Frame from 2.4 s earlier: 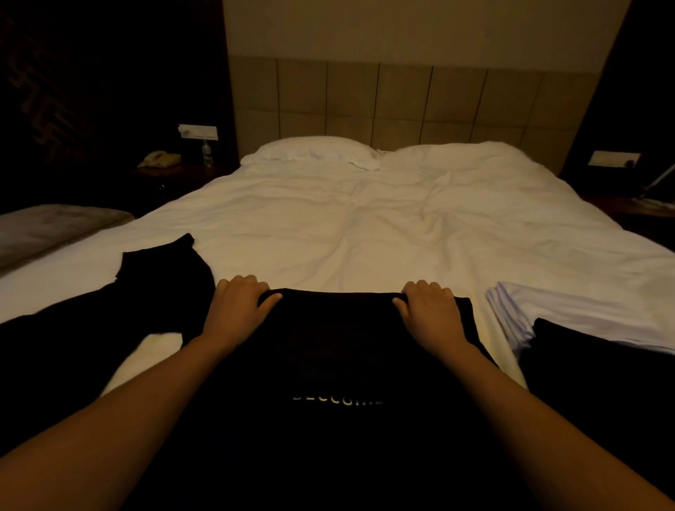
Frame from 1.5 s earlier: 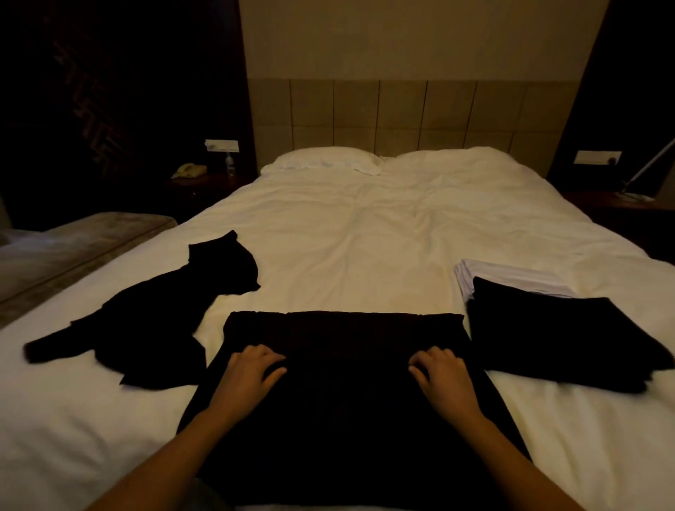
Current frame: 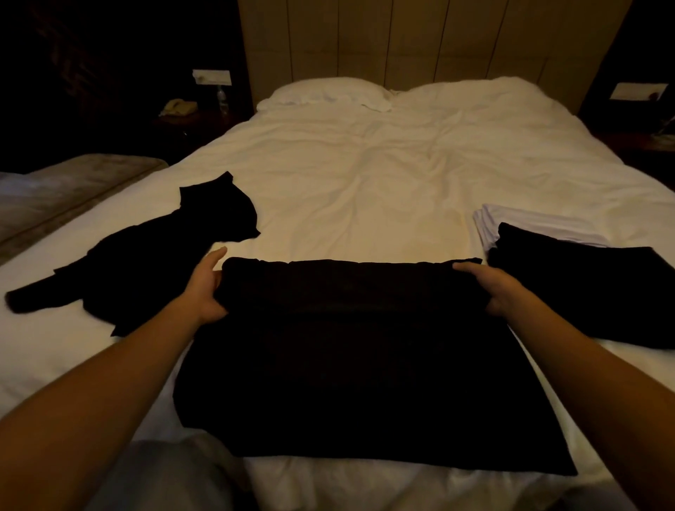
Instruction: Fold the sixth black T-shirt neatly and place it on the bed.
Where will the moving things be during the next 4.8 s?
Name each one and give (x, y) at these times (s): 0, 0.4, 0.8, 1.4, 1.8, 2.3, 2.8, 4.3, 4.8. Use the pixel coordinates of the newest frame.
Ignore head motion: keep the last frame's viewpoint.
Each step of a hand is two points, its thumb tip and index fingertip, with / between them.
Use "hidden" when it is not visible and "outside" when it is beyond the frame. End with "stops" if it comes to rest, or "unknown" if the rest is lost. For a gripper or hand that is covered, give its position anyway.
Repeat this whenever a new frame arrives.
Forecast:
black T-shirt with white lettering: (359, 353) (356, 345) (357, 343) (354, 346) (354, 346) (354, 346) (354, 346) (356, 350) (359, 378)
left hand: (233, 247)/(257, 267) (245, 263)/(252, 262) (250, 272)/(249, 257) (306, 296)/(296, 268) (308, 297)/(309, 279) (308, 287)/(296, 268) (330, 283)/(316, 258) (286, 261)/(267, 270) (290, 376)/(286, 351)
right hand: (449, 268)/(448, 276) (446, 260)/(450, 259) (447, 276)/(467, 255) (396, 304)/(398, 285) (405, 298)/(402, 289) (364, 297)/(364, 288) (400, 276)/(406, 258) (428, 281)/(448, 289) (437, 384)/(434, 370)

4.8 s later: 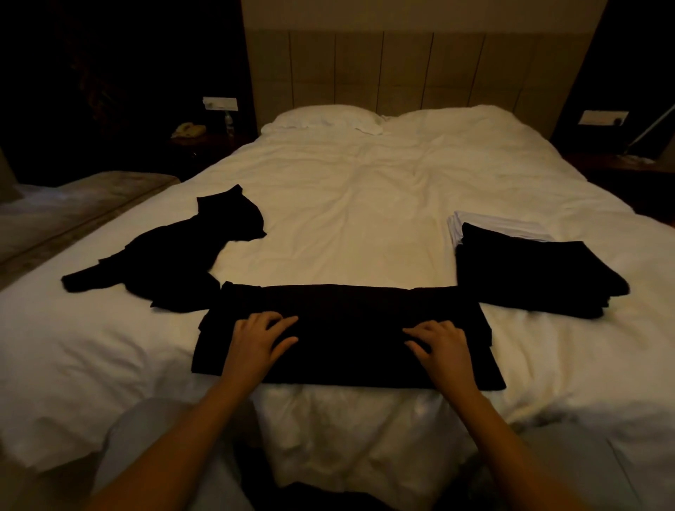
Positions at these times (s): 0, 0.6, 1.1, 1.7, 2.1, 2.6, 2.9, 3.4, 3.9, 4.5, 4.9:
black T-shirt with white lettering: (346, 337) (347, 343) (349, 343) (349, 341) (347, 338) (344, 316) (348, 317) (348, 317) (350, 318) (354, 313) (356, 323)
left hand: (292, 331)/(289, 319) (297, 346)/(300, 339) (306, 322)/(303, 309) (297, 293)/(285, 305) (297, 289)/(279, 301) (307, 283)/(300, 275) (375, 315)/(375, 294) (446, 311)/(443, 292) (453, 286)/(441, 289) (468, 279)/(459, 288) (494, 292)/(488, 299)
right hand: (405, 339)/(405, 333) (416, 357)/(410, 351) (401, 332)/(404, 321) (393, 305)/(416, 311) (393, 301)/(419, 303) (397, 287)/(412, 283) (432, 313)/(440, 302) (467, 332)/(472, 337) (477, 328)/(474, 333) (467, 325)/(470, 338) (491, 346)/(491, 349)

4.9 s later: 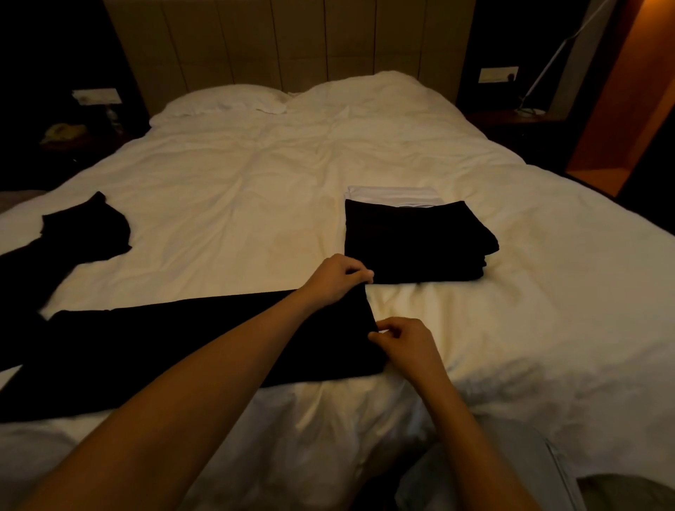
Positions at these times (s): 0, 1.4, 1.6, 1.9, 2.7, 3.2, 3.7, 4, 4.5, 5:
black T-shirt with white lettering: (200, 346) (214, 346) (214, 346) (214, 346) (191, 352) (189, 353) (204, 349) (204, 349) (204, 349) (207, 345)
left hand: (372, 272)/(370, 281) (248, 333)/(249, 313) (166, 358)/(174, 337) (54, 381)/(61, 371) (19, 395)/(11, 415) (4, 407)/(8, 417) (13, 364)/(31, 347) (153, 341)/(160, 310) (250, 333)/(255, 304) (227, 307)/(237, 296)
right hand: (370, 333)/(370, 337) (295, 337)/(303, 313) (239, 348)/(254, 319) (133, 355)/(153, 322) (50, 323)/(52, 327) (47, 323)/(64, 319) (130, 328)/(151, 307) (213, 326)/(231, 300) (330, 324)/(365, 302) (314, 307)/(313, 300)

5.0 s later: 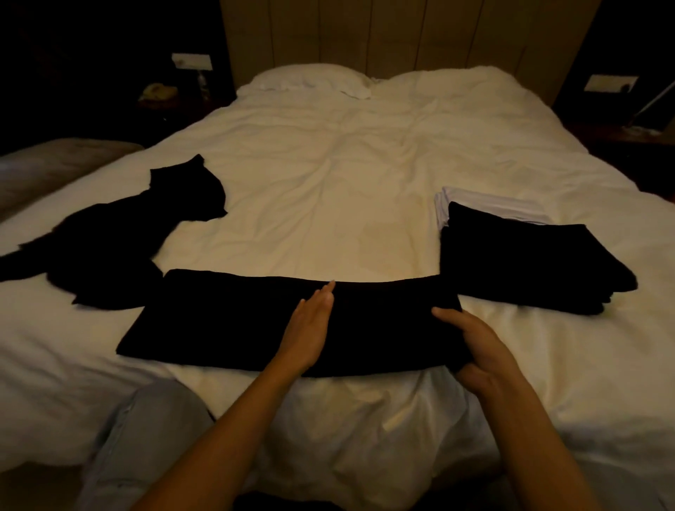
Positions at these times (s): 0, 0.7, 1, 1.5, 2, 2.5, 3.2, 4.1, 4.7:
black T-shirt with white lettering: (306, 325) (254, 314) (236, 317) (225, 318) (226, 318) (236, 317) (470, 281) (526, 243) (519, 244)
left hand: (330, 292)/(334, 281) (226, 260)/(265, 259) (148, 269)/(193, 262) (129, 287)/(145, 296) (137, 302)/(140, 307) (171, 306)/(180, 302) (417, 263)/(416, 244) (490, 221)/(466, 202) (508, 217)/(490, 193)
right hand: (430, 313)/(419, 302) (230, 226)/(239, 225) (164, 261)/(168, 256) (173, 272)/(169, 275) (238, 294)/(263, 272) (265, 311)/(272, 313) (540, 281)/(538, 271) (580, 245)/(593, 242) (551, 221)/(548, 212)

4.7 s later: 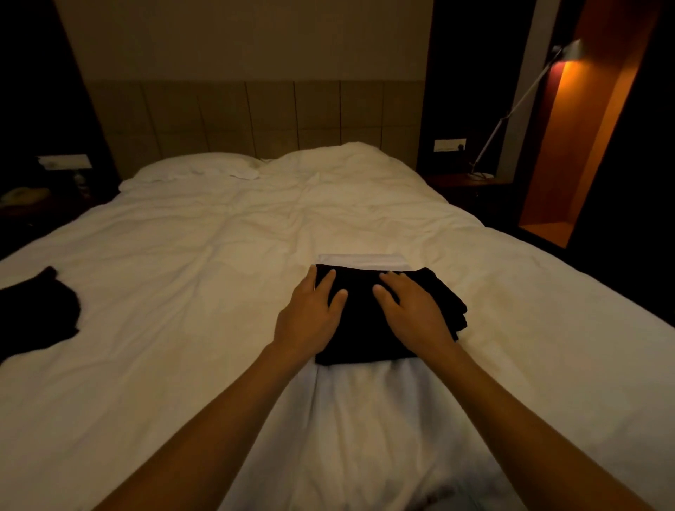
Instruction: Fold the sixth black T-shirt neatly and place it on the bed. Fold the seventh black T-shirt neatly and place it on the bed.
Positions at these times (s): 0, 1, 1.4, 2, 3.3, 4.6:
black T-shirt with colorful print: (32, 314) (32, 314) (32, 314) outside (66, 216) outside
left hand: (344, 287)/(331, 266) outside outside outside unknown
right hand: (377, 284)/(380, 274) outside outside outside outside unknown

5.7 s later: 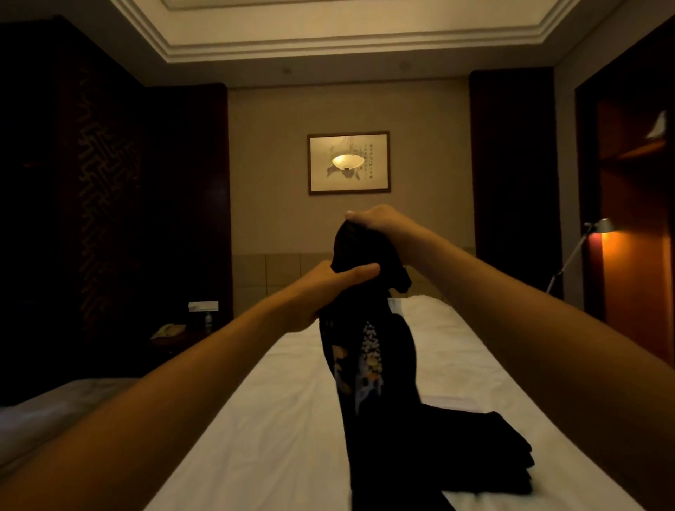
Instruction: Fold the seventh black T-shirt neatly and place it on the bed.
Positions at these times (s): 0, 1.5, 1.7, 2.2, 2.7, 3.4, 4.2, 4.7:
black T-shirt with colorful print: (371, 369) (339, 376) (371, 380) (390, 377) (311, 380) (340, 369) (361, 381) (376, 383)
left hand: (377, 262)/(379, 266) (294, 271)/(300, 298) (309, 260)/(320, 284) (339, 265)/(353, 277) (281, 215)/(291, 238) (265, 244)/(272, 253) (270, 279)/(278, 270) (277, 295)/(286, 295)
right hand: (344, 212)/(349, 232) (365, 237)/(357, 248) (346, 223)/(344, 240) (359, 223)/(364, 242) (359, 314)/(332, 288) (390, 250)/(377, 252) (411, 231)/(402, 241) (411, 228)/(408, 240)

